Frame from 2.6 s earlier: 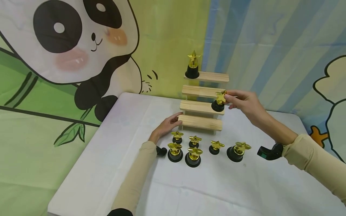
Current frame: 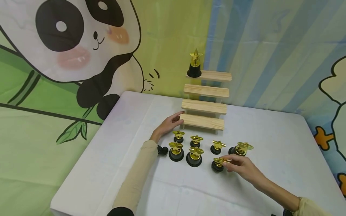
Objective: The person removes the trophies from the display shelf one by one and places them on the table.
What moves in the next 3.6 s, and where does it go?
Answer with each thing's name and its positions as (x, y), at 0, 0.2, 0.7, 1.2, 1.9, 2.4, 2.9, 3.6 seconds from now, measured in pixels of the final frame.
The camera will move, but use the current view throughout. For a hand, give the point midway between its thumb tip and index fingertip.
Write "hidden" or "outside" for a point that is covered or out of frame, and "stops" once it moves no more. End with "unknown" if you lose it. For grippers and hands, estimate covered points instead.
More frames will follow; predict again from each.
right hand: (221, 162) (220, 163) (220, 164) (220, 164) (230, 156) (229, 122) (216, 84) (204, 56)

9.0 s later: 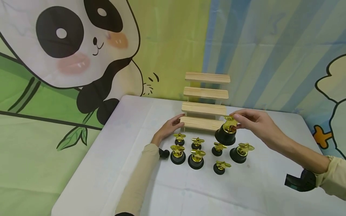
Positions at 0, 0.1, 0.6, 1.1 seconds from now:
large gold star trophy with black base: (228, 131) (230, 134) (245, 157) (247, 166)
right hand: (232, 118) (235, 122) (251, 144) (253, 156)

